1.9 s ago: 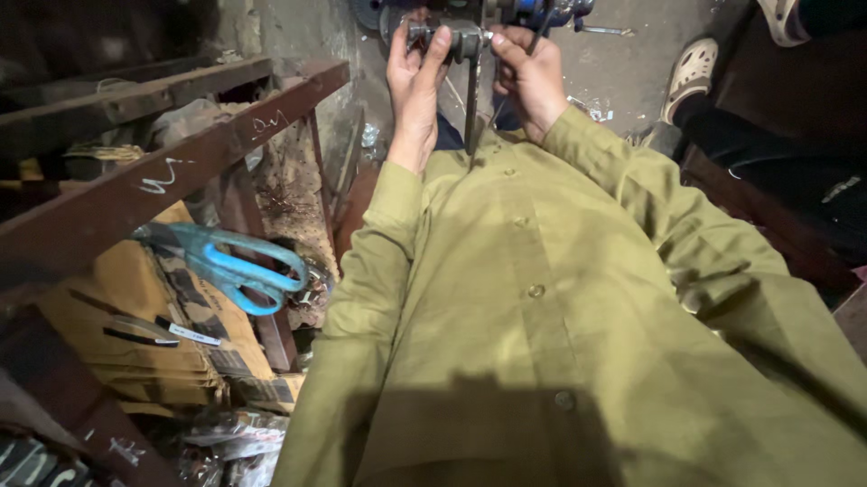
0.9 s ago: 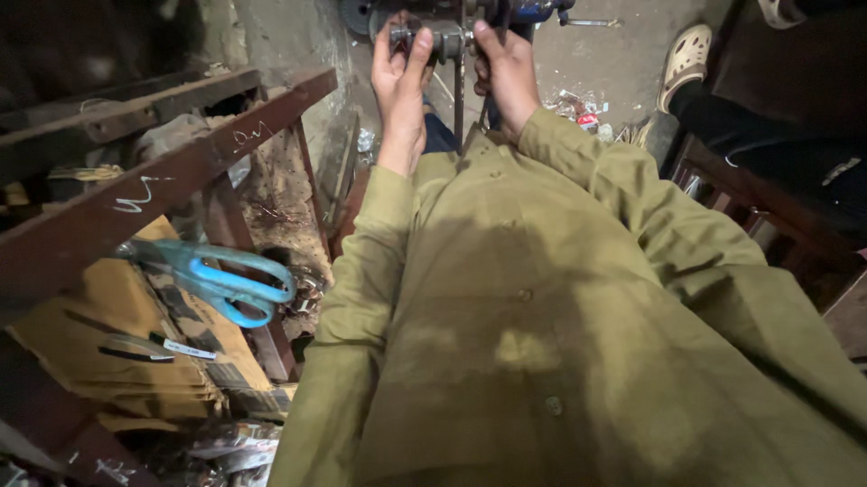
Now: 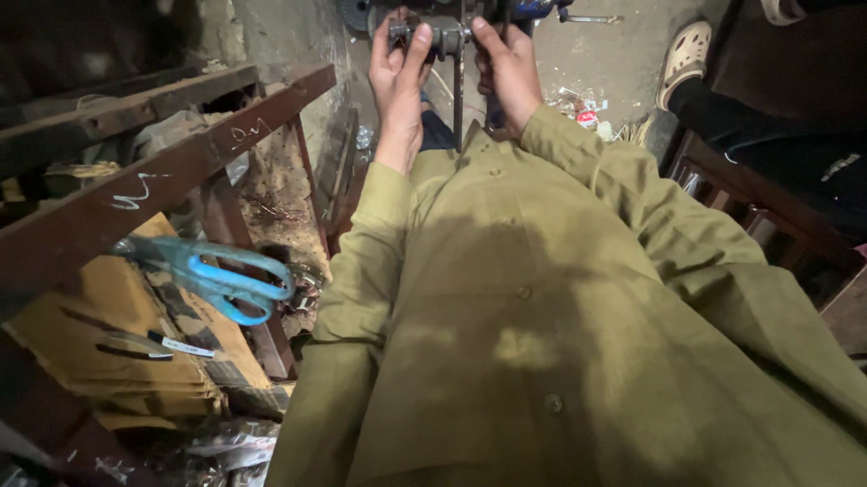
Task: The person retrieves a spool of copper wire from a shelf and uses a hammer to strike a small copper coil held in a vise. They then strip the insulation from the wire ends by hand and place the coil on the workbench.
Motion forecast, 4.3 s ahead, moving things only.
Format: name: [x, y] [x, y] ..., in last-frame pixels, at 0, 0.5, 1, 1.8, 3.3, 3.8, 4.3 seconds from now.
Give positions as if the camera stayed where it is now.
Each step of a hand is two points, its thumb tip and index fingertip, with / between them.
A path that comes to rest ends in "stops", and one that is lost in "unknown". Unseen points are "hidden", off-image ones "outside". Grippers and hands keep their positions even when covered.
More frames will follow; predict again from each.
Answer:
metal wrench: [505, 19] [497, 53] [474, 65] [470, 62] [493, 119] [498, 118] outside
winding machine arm with stepped coil formers: [450, 34] [450, 24] [452, 26] [453, 29] [454, 14] [450, 4] [448, 8]
left hand: [422, 35]/[402, 10] [421, 40]/[402, 16] [431, 32]/[400, 14] [433, 30]/[400, 13] [439, 44]/[447, 58] [413, 30]/[401, 12] [398, 22]/[400, 12]
right hand: [480, 24]/[485, 47] [481, 71]/[482, 77] [465, 77]/[464, 82] [470, 66]/[467, 64] [495, 88]/[485, 127] [495, 113]/[497, 124] outside

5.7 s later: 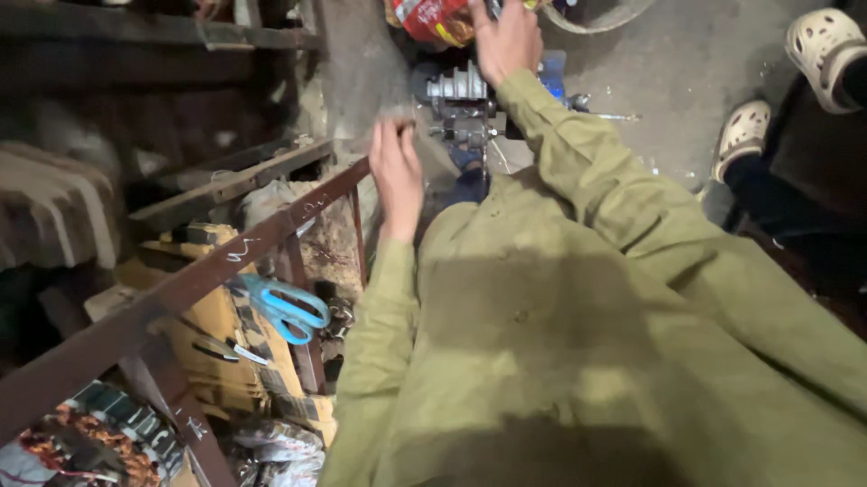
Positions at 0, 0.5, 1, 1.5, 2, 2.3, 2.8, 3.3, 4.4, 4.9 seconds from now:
metal wrench: [493, 11] outside outside outside [379, 347] [329, 352] [242, 362] stops
left hand: [406, 134]/[406, 128] [433, 251]/[430, 249] [452, 472]/[448, 486] [467, 247]/[457, 242] [443, 240]/[430, 221] [476, 198]/[470, 182] [468, 208]/[465, 196] [481, 187]/[466, 170] [473, 210]/[474, 204] [462, 190]/[463, 191]

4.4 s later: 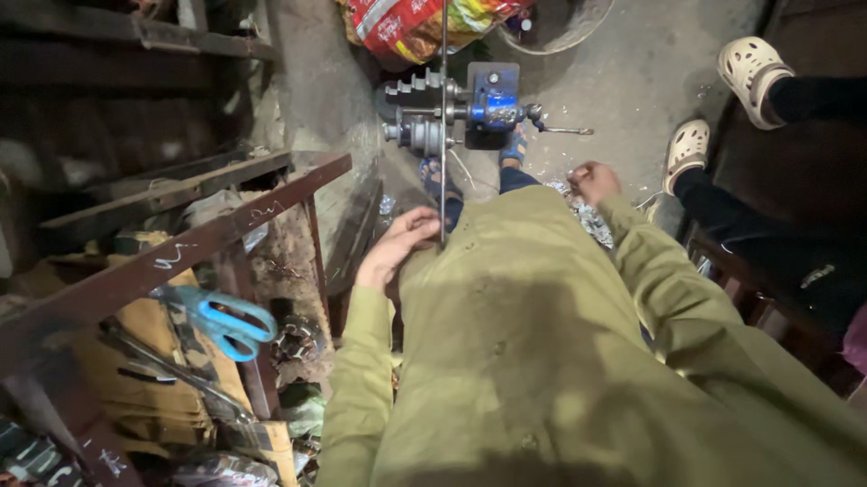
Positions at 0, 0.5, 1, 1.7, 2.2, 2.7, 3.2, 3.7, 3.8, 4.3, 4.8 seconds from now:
left hand: [436, 221]/[438, 215] [425, 203]/[428, 204] [436, 185]/[450, 177] [446, 147]/[452, 153] [472, 165]/[473, 154] [432, 244]/[427, 248] [639, 269]/[632, 271] [606, 246]/[606, 239] [597, 258]/[597, 250] [582, 282]/[584, 270] [567, 317]/[567, 306]
right hand: [565, 172]/[568, 173] [572, 163]/[574, 164] [567, 174]/[571, 176] [566, 176]/[568, 181] [578, 184]/[577, 185] [580, 92]/[589, 53] [561, 51]/[566, 48] [554, 30]/[566, 18] [540, 43]/[551, 28] [444, 182]/[443, 165] [443, 360]/[441, 353]

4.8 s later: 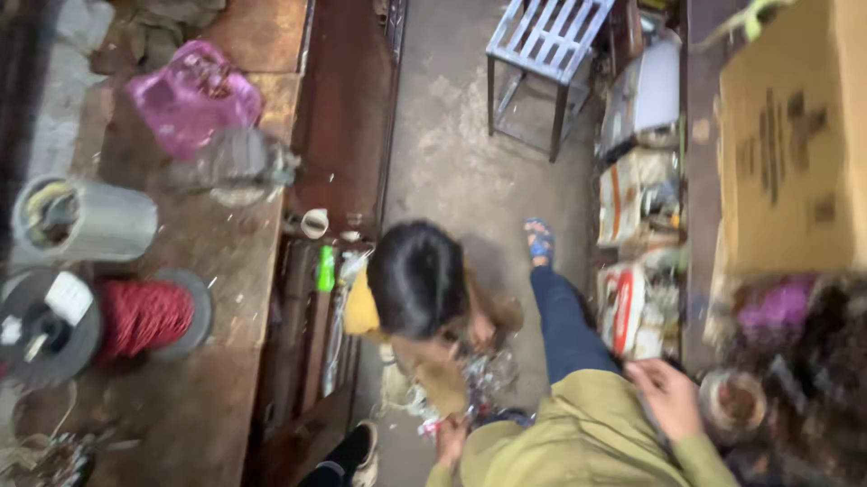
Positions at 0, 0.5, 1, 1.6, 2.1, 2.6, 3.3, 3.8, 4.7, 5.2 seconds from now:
slatted metal stool: [549, 34] [549, 34] [549, 34] [563, 10] hidden hidden hidden hidden hidden hidden
left hand: [468, 387]/[467, 396] [431, 242]/[430, 251] [436, 231]/[431, 242] outside/[393, 1] outside outside outside outside outside outside
right hand: [632, 367]/[631, 367] [605, 163]/[605, 173] [618, 146]/[621, 159] [543, 64]/[546, 70] outside outside outside outside outside outside

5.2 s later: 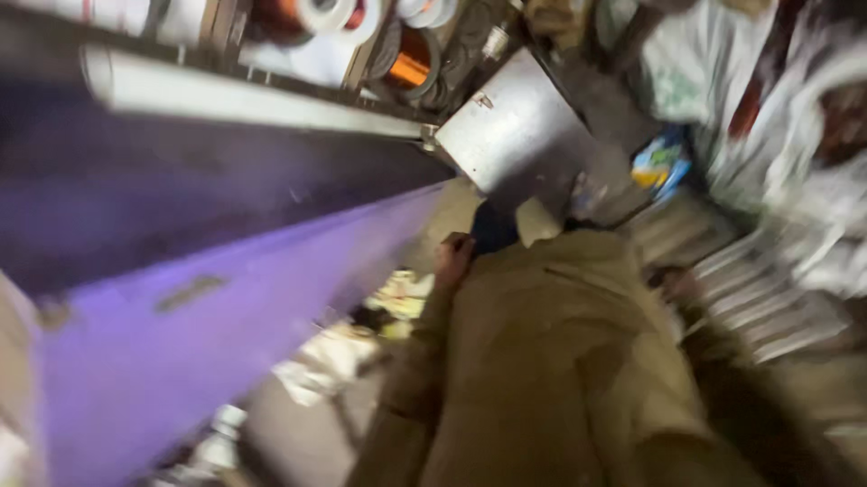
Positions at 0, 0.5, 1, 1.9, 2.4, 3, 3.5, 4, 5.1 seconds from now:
white spool of copper wire: hidden hidden hidden hidden hidden outside outside [290, 8] [295, 39]
left hand: [472, 239]/[470, 236] [464, 228]/[462, 225] [466, 130]/[451, 133] [529, 128]/[508, 132] [531, 122]/[508, 127] [539, 119]/[513, 125] [543, 115]/[519, 122] [531, 116]/[512, 125] [537, 129]/[516, 136]
right hand: [651, 260]/[649, 259] [645, 235]/[639, 242] [621, 191]/[618, 191] unknown

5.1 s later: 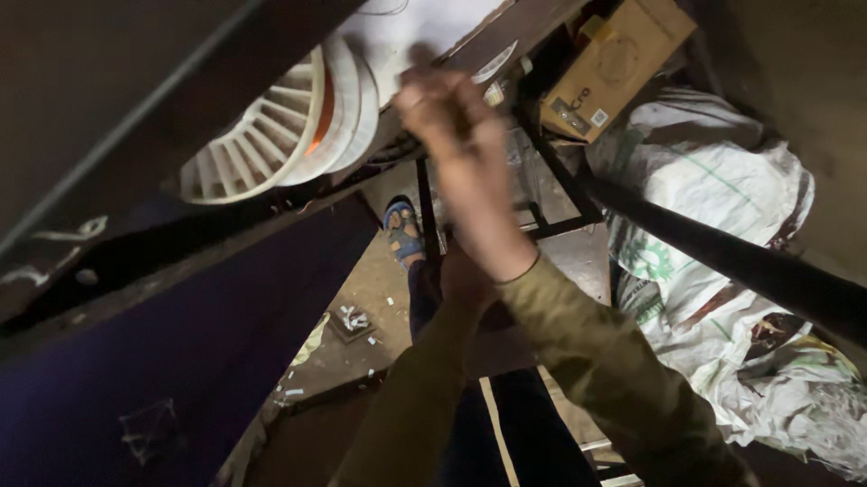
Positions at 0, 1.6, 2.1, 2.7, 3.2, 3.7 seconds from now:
white spool of copper wire: hidden hidden hidden [639, 285] outside outside
left hand: [514, 255]/[485, 248] [529, 256]/[493, 241] [526, 253]/[491, 245] [500, 240]/[467, 224] outside outside

